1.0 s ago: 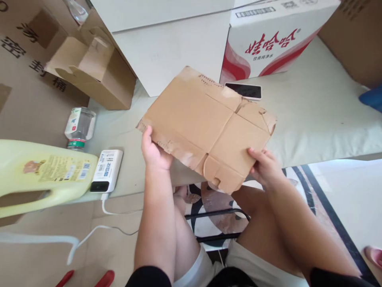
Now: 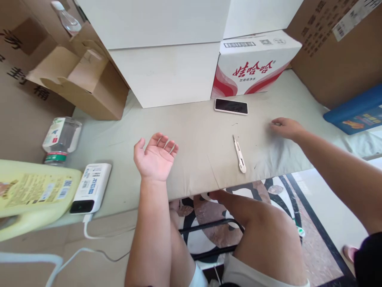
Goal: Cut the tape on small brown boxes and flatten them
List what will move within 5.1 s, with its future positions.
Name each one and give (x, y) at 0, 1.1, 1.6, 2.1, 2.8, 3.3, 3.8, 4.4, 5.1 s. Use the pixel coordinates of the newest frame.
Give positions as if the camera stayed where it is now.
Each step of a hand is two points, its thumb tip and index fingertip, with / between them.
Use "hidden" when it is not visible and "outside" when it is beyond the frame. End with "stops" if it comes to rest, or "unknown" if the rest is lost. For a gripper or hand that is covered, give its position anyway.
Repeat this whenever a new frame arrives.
small brown cardboard box: (82, 84) (101, 107) (174, 171) (197, 162) (199, 162) (186, 160) (204, 136) (195, 155) (196, 156)
left hand: (140, 136)/(157, 137) (23, 204)/(63, 191) (79, 164)/(117, 146) unknown
right hand: (268, 125)/(271, 126) (102, 117)/(96, 120) (222, 184)/(209, 178) (242, 177)/(241, 163) (237, 173)/(230, 168) (234, 168)/(237, 146) (234, 175)/(233, 147) (240, 164)/(228, 154) (240, 159)/(238, 146)

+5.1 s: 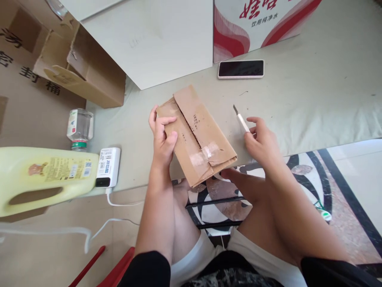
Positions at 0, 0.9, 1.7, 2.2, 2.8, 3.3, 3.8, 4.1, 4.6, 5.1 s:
small brown cardboard box: (195, 136) (201, 123) (201, 120) (205, 121) (192, 127) (199, 128) (200, 126) (202, 121) (204, 123) (180, 115)
white utility knife: (244, 124) (267, 162) (262, 169) (271, 170) (257, 128) (235, 123) stops
left hand: (177, 134)/(173, 122) (179, 123)/(175, 115) (179, 125)/(176, 115) (183, 127)/(180, 115) (166, 124)/(167, 118) (152, 123)/(169, 126) (144, 129)/(155, 121) (144, 122)/(168, 126) unknown
right hand: (246, 135)/(245, 120) (247, 166)/(241, 159) (239, 154)/(230, 151) (247, 150)/(236, 153) (246, 133)/(249, 115) (237, 142)/(227, 135) (223, 167)/(221, 134) (228, 142)/(234, 136) (251, 134)/(244, 138) (255, 124)/(257, 114)

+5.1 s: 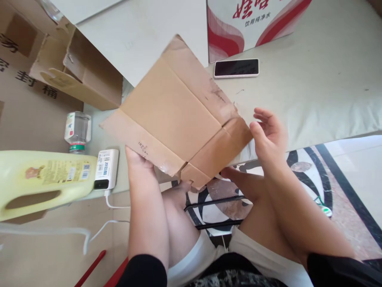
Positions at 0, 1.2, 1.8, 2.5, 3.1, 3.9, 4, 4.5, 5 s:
small brown cardboard box: (178, 116) outside outside stops
small brown cardboard box: (78, 73) (78, 73) (78, 73) (85, 89) (193, 129) (179, 146) (167, 134) (208, 119) (192, 137)
left hand: (131, 127)/(141, 120) (113, 122)/(132, 119) (80, 147)/(97, 158) (70, 165)/(78, 162) (115, 136)/(135, 132) unknown
right hand: (251, 121)/(253, 111) outside/(376, 26) (183, 108)/(181, 106) (84, 103)/(79, 100) (207, 138)/(227, 111) (227, 143)/(217, 134) (215, 161)/(203, 142) (238, 149)/(229, 134) unknown

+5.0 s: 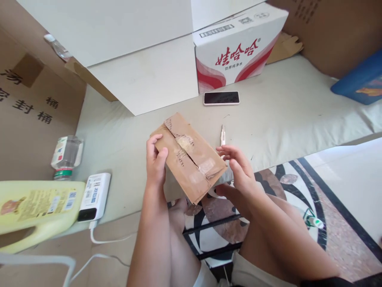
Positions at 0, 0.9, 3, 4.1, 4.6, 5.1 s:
small brown cardboard box: (188, 157) (197, 147) (184, 143) (187, 150) (186, 160) (179, 186)
white utility knife: (223, 137) (238, 143) (233, 140) (235, 145) stops

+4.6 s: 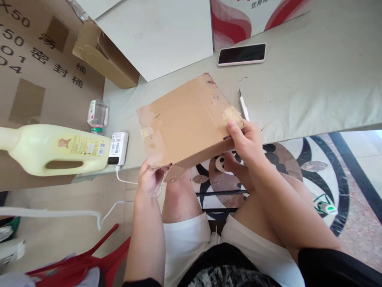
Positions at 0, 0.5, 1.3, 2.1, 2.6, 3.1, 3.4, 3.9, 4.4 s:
small brown cardboard box: (188, 126) (181, 150) (181, 135) outside hidden hidden hidden hidden hidden
small brown cardboard box: (106, 57) (106, 57) (106, 57) (106, 57) (106, 57) (106, 57) (106, 57) (103, 57) (167, 123)
left hand: (163, 158)/(161, 157) (137, 148)/(150, 145) (127, 148)/(136, 141) (191, 112)/(200, 114) (183, 109)/(192, 110) (162, 116)/(169, 113) (150, 123)/(153, 123) (134, 133)/(138, 134) (100, 143)/(105, 130)
right hand: (227, 121)/(231, 135) (231, 117)/(227, 127) (221, 124)/(222, 125) outside (299, 55)/(303, 54) (223, 71)/(221, 70) (127, 81)/(123, 78) (104, 78)/(102, 78) (173, 125)/(177, 132)

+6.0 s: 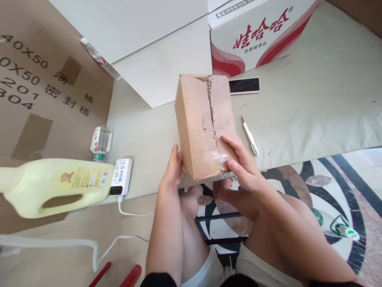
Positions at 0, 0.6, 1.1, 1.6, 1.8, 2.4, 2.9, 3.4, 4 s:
small brown cardboard box: (206, 126) (202, 137) (202, 138) (206, 133) (206, 132) (206, 131) stops
white utility knife: (249, 136) (249, 136) (247, 130) (249, 125) (280, 152) (252, 181) (245, 181) (238, 170) (254, 174)
left hand: (181, 141)/(193, 142) (187, 157)/(187, 139) (185, 154)/(192, 142) (190, 153)/(194, 138) (190, 153)/(195, 137) (190, 154)/(196, 138) (191, 153)/(196, 137) stops
right hand: (227, 163)/(217, 139) (229, 153)/(226, 147) (241, 147)/(243, 137) (256, 146)/(249, 133) (270, 164)/(269, 152) (239, 176)/(235, 178) (234, 176)/(235, 180) (233, 169)/(230, 174) (246, 165)/(237, 173)

